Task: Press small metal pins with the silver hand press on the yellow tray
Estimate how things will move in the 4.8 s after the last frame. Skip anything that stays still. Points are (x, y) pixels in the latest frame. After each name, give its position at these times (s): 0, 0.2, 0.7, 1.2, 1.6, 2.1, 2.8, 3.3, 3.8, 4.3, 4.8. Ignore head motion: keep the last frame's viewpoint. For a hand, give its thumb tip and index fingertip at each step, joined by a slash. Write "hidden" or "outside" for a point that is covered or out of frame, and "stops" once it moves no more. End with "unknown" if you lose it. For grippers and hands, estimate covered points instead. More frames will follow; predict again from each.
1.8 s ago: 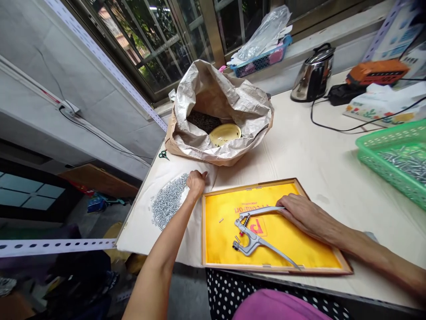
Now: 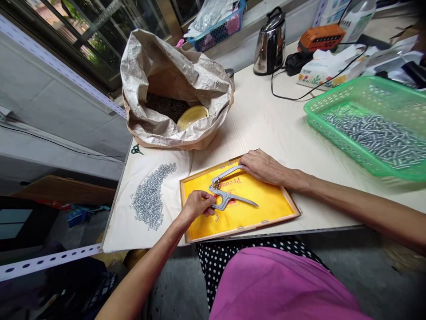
silver hand press: (224, 194) (224, 194) (224, 195) (225, 195) (230, 197) (232, 190) (222, 199) stops
small metal pin: hidden hidden hidden hidden hidden hidden hidden hidden hidden (196, 182) (213, 205)
left hand: (218, 200)/(214, 203) (218, 202)/(215, 205) (216, 202)/(215, 206) (215, 202)/(213, 205) (239, 200)/(239, 182) (238, 195)/(237, 188) (199, 200)/(203, 191) (172, 172)/(174, 173) (174, 169)/(177, 169) (196, 184)/(197, 183) (214, 205)/(211, 208)
right hand: (240, 167)/(241, 169) (239, 172)/(239, 169) (239, 202)/(233, 174) (241, 199)/(235, 179) (239, 199)/(235, 176) (242, 192)/(243, 184) (244, 173)/(242, 174) (245, 175)/(240, 178) (243, 175)/(239, 178) (241, 174)/(240, 176) (241, 172)/(239, 174)

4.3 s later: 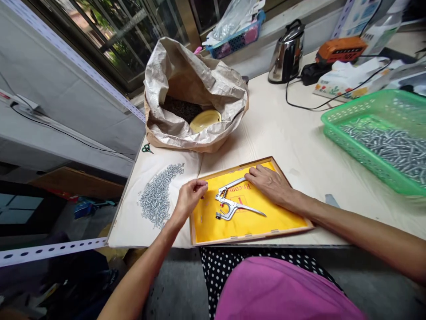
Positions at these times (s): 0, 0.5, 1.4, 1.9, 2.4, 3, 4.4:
silver hand press: (231, 203) (231, 204) (232, 211) (232, 213) (232, 212) (234, 206) (249, 188)
small metal pin: (206, 184) (221, 208) (222, 219) (223, 219) (221, 219) hidden hidden
left hand: (206, 186)/(206, 185) (222, 208)/(219, 211) (223, 218)/(221, 222) (223, 220)/(221, 224) (220, 218)/(218, 219) (235, 210)/(237, 194) (212, 201)/(214, 188)
right hand: (252, 179)/(250, 181) (252, 177)/(249, 180) (247, 191)/(242, 184) (247, 219)/(236, 190) (245, 216)/(237, 192) (245, 201)/(240, 198) (273, 201)/(268, 198)

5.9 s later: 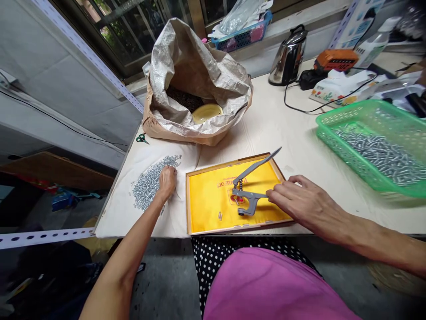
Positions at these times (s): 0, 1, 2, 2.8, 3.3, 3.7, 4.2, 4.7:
silver hand press: (250, 195) (229, 194) (226, 195) (225, 196) (226, 197) (226, 197) (227, 197) (233, 192)
small metal pin: hidden (187, 186) (212, 203) (218, 204) (220, 208) (222, 208) (221, 209) hidden
left hand: (173, 173)/(177, 174) (190, 188)/(187, 186) (213, 202)/(211, 205) (222, 204)/(217, 209) (229, 208)/(217, 214) (229, 208)/(219, 213) (227, 208)/(219, 215) (237, 202)/(232, 181)
right hand: (275, 199)/(269, 205) (247, 190)/(250, 195) (245, 196)/(241, 199) (244, 196)/(241, 198) (244, 193)/(243, 196) (245, 194)/(243, 195) (241, 197)/(231, 172) (243, 199)/(241, 181)

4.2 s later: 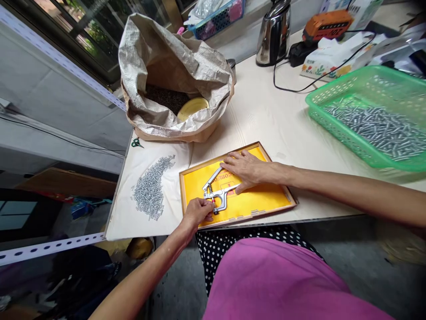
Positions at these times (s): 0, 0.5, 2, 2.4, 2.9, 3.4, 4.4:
silver hand press: (220, 192) (225, 187) (216, 192) (217, 191) (225, 189) (226, 191) (227, 199)
small metal pin: hidden hidden hidden hidden (211, 193) (218, 199) (218, 207)
left hand: (220, 203)/(213, 210) (230, 196)/(223, 176) (172, 167)/(176, 168) (171, 164)/(174, 165) (212, 193)/(210, 196) (219, 198)/(216, 202) (219, 207)/(217, 211)
right hand: (234, 191)/(222, 167) (235, 193)/(233, 175) (236, 168)/(234, 172) (235, 167)/(233, 169) (232, 161)/(234, 166) (234, 162)/(234, 166) (243, 203)/(230, 175)

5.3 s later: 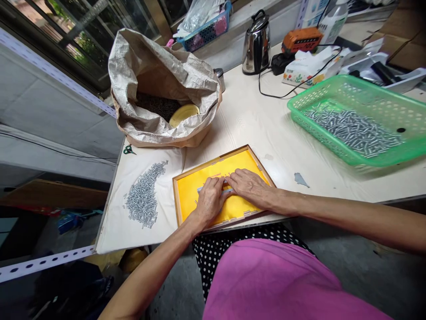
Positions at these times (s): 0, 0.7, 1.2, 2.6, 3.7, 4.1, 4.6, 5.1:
silver hand press: (224, 189) (216, 190) (219, 194) (217, 194) (219, 194) (219, 199) (220, 201) (220, 191)
small metal pin: hidden hidden hidden (201, 196) (211, 202) (211, 206) (211, 209) hidden
left hand: (229, 191)/(228, 183) (236, 198)/(239, 198) (195, 202)/(198, 198) (202, 197)/(202, 197) (213, 203)/(209, 206) (214, 208)/(211, 211) (215, 209)/(209, 212) (226, 196)/(224, 178)
right hand: (232, 187)/(228, 184) (235, 170)/(235, 171) (235, 167)/(234, 171) (235, 166)/(232, 168) (234, 165)/(234, 168) (234, 170)/(232, 172) (238, 207)/(226, 178) (230, 192)/(220, 174)

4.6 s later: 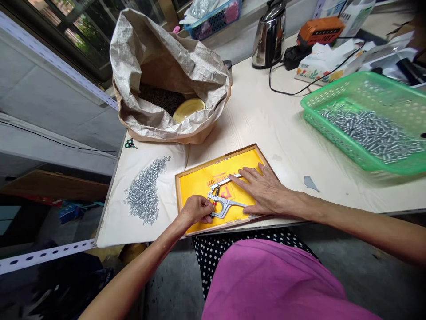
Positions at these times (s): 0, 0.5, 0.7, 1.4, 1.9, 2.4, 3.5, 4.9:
silver hand press: (224, 201) (224, 191) (225, 189) (210, 191) (216, 195) (216, 194) (210, 191) (205, 174)
small metal pin: hidden hidden hidden hidden hidden (177, 176) (200, 197) (220, 206)
left hand: (218, 208)/(213, 212) (230, 196)/(229, 177) (229, 192)/(227, 180) (237, 202)/(237, 202) (165, 170)/(166, 172) (175, 178)/(177, 176) (203, 196)/(200, 199) (217, 207)/(216, 209)
right hand: (242, 207)/(231, 178) (235, 192)/(225, 173) (235, 185)/(231, 179) (234, 168)/(236, 171) (236, 169)/(235, 174) (235, 170)/(232, 172) (227, 164)/(223, 165) (229, 149)/(222, 149)

